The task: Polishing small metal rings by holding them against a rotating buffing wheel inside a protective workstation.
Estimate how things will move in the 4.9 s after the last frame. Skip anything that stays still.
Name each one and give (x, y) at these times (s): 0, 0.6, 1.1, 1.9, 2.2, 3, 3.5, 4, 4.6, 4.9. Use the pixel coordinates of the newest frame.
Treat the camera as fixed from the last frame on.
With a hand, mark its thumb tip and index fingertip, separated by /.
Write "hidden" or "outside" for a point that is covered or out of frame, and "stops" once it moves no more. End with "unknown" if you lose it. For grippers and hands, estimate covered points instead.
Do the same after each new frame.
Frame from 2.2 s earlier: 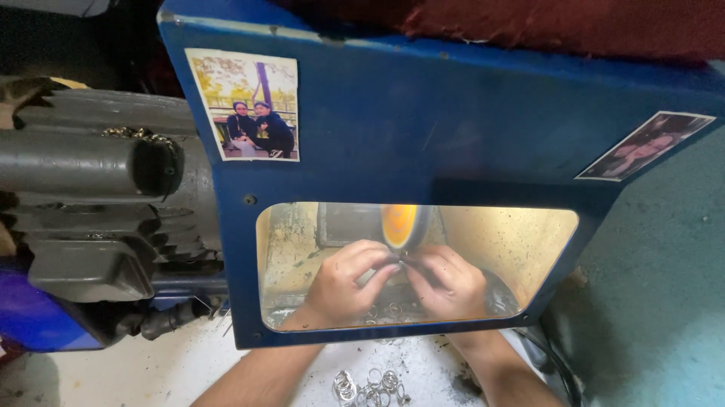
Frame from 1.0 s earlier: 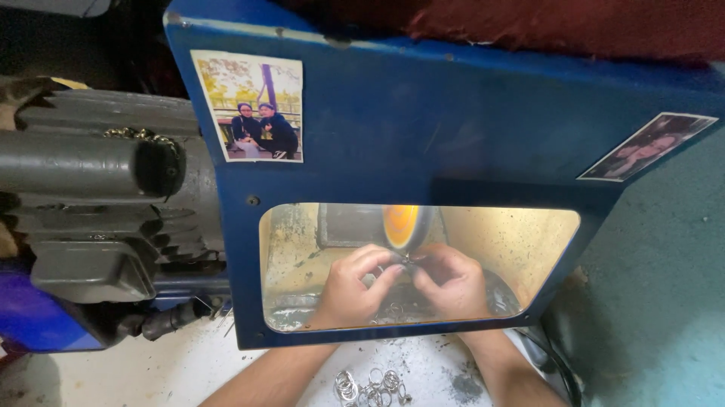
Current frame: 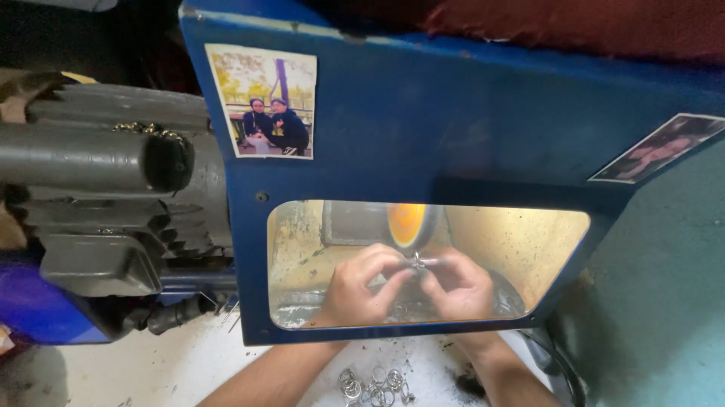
small silver ring: (417, 262) (418, 265) (411, 274) (402, 255) (400, 255) (402, 254) (397, 251) (406, 270) (407, 262) (408, 258)
left hand: (413, 272)/(410, 271) (412, 274)/(410, 272) (402, 276)/(398, 267) (399, 251)/(397, 253) (396, 253)/(395, 254) (398, 258)/(399, 257) (394, 250)/(397, 253) (397, 264)/(401, 264) (404, 265)/(405, 262) (401, 259)/(405, 255)
right hand: (419, 271)/(421, 262) (419, 276)/(421, 268) (412, 281)/(405, 271) (402, 253)/(392, 256) (399, 252)/(393, 259) (401, 262)/(404, 251) (394, 253)/(392, 245) (403, 276)/(408, 269) (404, 269)/(407, 260) (407, 266)/(412, 257)

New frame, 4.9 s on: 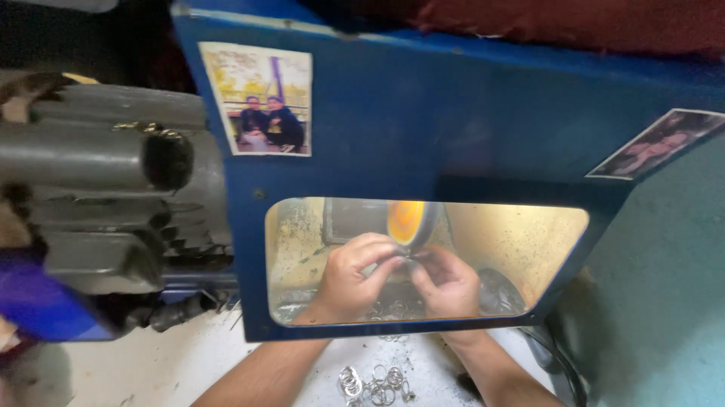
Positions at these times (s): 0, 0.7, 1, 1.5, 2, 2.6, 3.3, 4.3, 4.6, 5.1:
small silver ring: (408, 256) (406, 269) (408, 275) (405, 263) (410, 256) (409, 255) hidden hidden hidden hidden
small silver ring: hidden hidden hidden hidden hidden hidden hidden hidden (377, 347) (404, 254)
left hand: (401, 257)/(405, 252) (398, 273)/(403, 272) (398, 280)/(404, 282) (395, 266)/(399, 264) (402, 267)/(402, 257) (400, 261)/(401, 259) (381, 239)/(386, 250) (388, 247)/(389, 257) (388, 247)/(389, 257) (402, 260)/(398, 253)
right hand: (407, 263)/(412, 254) (405, 278)/(411, 262) (412, 288)/(413, 273) (405, 275)/(408, 268) (411, 265)/(413, 259) (408, 259)/(415, 252) (410, 297)/(402, 290) (386, 374)/(381, 367) (381, 348)/(387, 346) (405, 251)/(400, 247)

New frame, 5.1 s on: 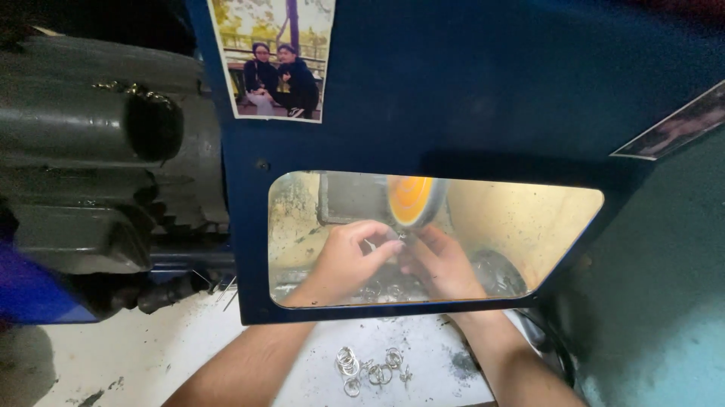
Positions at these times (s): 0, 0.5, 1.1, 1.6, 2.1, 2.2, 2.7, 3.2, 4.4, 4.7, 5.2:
small silver ring: (402, 237) (400, 232) (397, 229) (396, 227) (393, 224) (396, 230) (395, 243) (387, 227) (375, 216) stops
green polishing compound bar: hidden hidden hidden hidden hidden hidden hidden hidden (396, 241) (397, 239) (423, 234)
left hand: (401, 244)/(397, 236) (400, 230)/(405, 229) (394, 226)/(401, 231) (396, 229)/(406, 230) (393, 228)/(401, 233) (394, 234)/(398, 242) (400, 256)/(401, 236) (385, 236)/(384, 220) (376, 223)/(368, 210) stops
right hand: (403, 235)/(397, 230) (400, 231)/(397, 236) (392, 233)/(390, 235) (401, 232)/(395, 227) (401, 229)/(391, 222) (401, 240)/(398, 230) (398, 253)/(398, 240) (399, 256)/(395, 221) (389, 252)/(392, 226) (385, 243)/(389, 219) (414, 243)/(421, 221)

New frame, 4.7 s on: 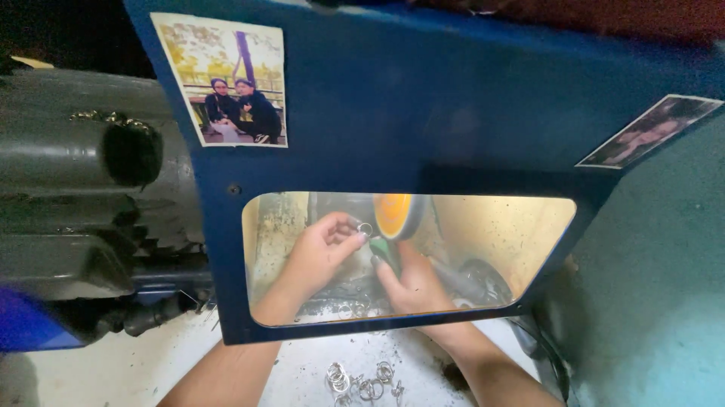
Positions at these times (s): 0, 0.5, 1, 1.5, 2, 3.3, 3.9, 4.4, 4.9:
small silver ring: (364, 228) (365, 229) (381, 246) (382, 240) (391, 260) (383, 243) (386, 243) (389, 246) (388, 255)
green polishing compound bar: (384, 251) (411, 245) hidden hidden hidden hidden hidden hidden hidden
left hand: (365, 236)/(358, 224) (362, 231)/(356, 224) (380, 247)/(381, 235) (385, 244)/(382, 233) (392, 269)/(387, 267) (389, 250)/(389, 243) (387, 244)/(390, 241) (393, 245)/(395, 244) (386, 261)/(384, 256)
right hand: (372, 256)/(376, 231) (402, 254)/(409, 232) (388, 256)/(381, 239) (389, 239)/(379, 248) (389, 258)/(400, 239) (388, 243)/(381, 248) (394, 254)/(389, 249) (392, 248)/(393, 250) (389, 269)/(389, 258)

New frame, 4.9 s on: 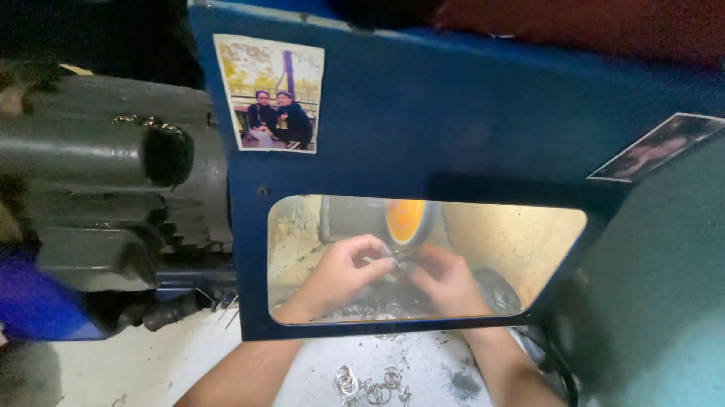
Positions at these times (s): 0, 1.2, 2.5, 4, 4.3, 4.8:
small silver ring: (399, 259) (387, 258) (393, 245) (400, 252) (398, 250) (405, 267)
left hand: (397, 264)/(395, 259) (390, 256)/(393, 259) (390, 250)/(390, 251) (399, 254)/(403, 255) (396, 249)/(399, 250) (406, 280)/(404, 266)
right hand: (399, 273)/(399, 262) (397, 272)/(396, 267) (389, 246)/(399, 223) (403, 258)/(403, 255) (395, 249)/(395, 249) (397, 280)/(401, 272)

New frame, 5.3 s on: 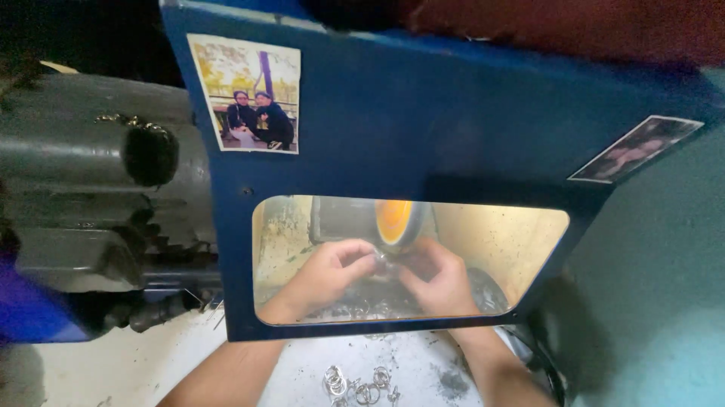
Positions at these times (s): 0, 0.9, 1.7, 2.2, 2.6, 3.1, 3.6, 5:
left hand: (382, 257)/(389, 258) (384, 249)/(390, 252) (384, 248)/(393, 251) (383, 252)/(387, 252) (384, 249)/(389, 250) (385, 260)/(385, 262) (389, 273)/(388, 260) (390, 264)/(386, 261)
right hand: (393, 268)/(401, 252) (390, 251)/(384, 252) (392, 249)/(392, 260) (385, 251)/(384, 257) (386, 249)/(385, 253) (390, 257)/(391, 247) (397, 267)/(399, 261) (387, 256)/(383, 259)

